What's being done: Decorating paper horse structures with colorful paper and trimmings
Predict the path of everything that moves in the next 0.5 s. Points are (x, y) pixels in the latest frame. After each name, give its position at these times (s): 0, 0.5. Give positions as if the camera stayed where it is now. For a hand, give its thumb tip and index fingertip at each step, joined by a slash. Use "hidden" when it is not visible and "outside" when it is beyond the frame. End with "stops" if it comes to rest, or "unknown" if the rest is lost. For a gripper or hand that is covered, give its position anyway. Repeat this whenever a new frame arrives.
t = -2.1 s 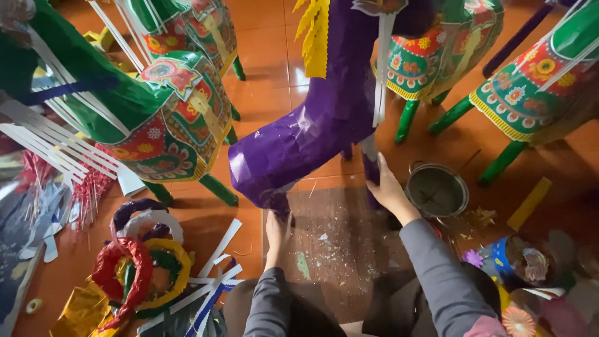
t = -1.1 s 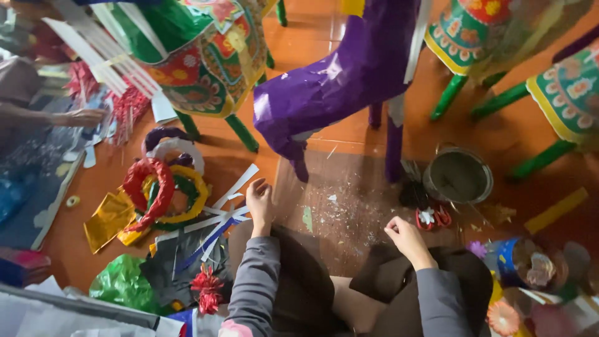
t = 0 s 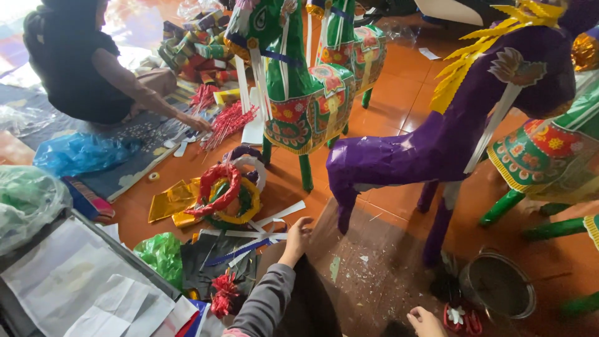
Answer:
left hand: (309, 233)/(313, 221) (310, 317)/(395, 318)

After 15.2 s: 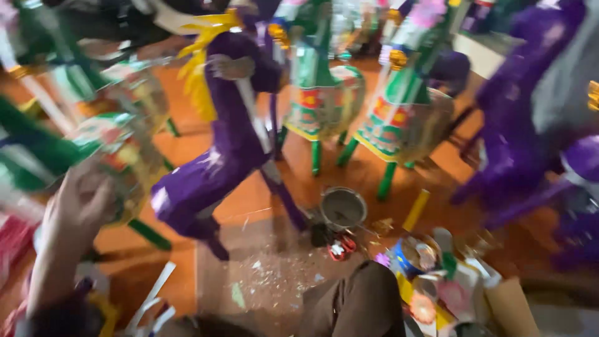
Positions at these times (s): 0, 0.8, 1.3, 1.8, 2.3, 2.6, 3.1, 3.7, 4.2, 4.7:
plastic pack of printed decorative papers: hidden hidden (409, 255) (266, 275) (270, 275) (273, 270) (274, 269) (274, 266) stops
left hand: (112, 185)/(116, 175) (273, 109)/(299, 81) (260, 286)/(270, 282) (236, 276)/(236, 277) (247, 285)/(247, 284) (246, 279)/(249, 283) (253, 286)/(249, 285) (256, 285)/(252, 279) (257, 283)/(257, 282) (257, 283)/(257, 279)

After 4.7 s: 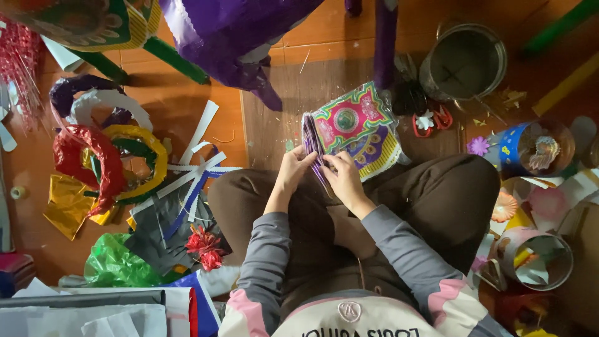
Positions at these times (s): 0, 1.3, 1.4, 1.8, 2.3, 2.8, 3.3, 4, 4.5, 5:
plastic pack of printed decorative papers: (351, 137) (349, 140) (349, 140) (349, 138) (351, 138) (353, 139) (352, 139) (294, 131) (298, 146) (308, 150)
purple patterned paper sheet with yellow fringe: hidden hidden hidden hidden hidden hidden hidden (358, 182) (363, 140) (373, 135)
left hand: (321, 153)/(321, 147) (314, 157)/(314, 152) (314, 159)/(312, 148) (309, 158)/(300, 138) (322, 155)/(323, 149) (323, 154)/(325, 152) (313, 164)/(316, 148) (306, 155)/(311, 156) (302, 157)/(301, 159) (301, 157)/(301, 159)
right hand: (321, 169)/(322, 158) (313, 175)/(314, 167) (314, 173)/(316, 167) (324, 164)/(324, 159) (320, 166)/(324, 158) (325, 162)/(327, 158) (326, 163)/(326, 160) (398, 218)/(400, 221) (322, 176)/(321, 178) (324, 158)/(328, 139)

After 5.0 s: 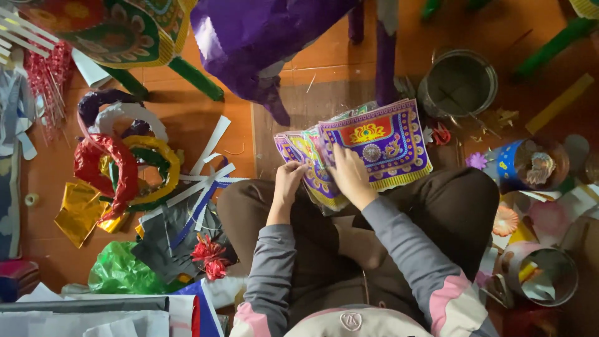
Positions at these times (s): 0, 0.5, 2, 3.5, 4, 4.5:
plastic pack of printed decorative papers: (314, 161) (303, 160) (326, 162) (317, 164) stops
right hand: (329, 168)/(333, 150) (324, 195)/(320, 190) (336, 199)/(330, 197) (330, 196)/(337, 196) (329, 197)/(335, 194) (327, 195)/(332, 195)

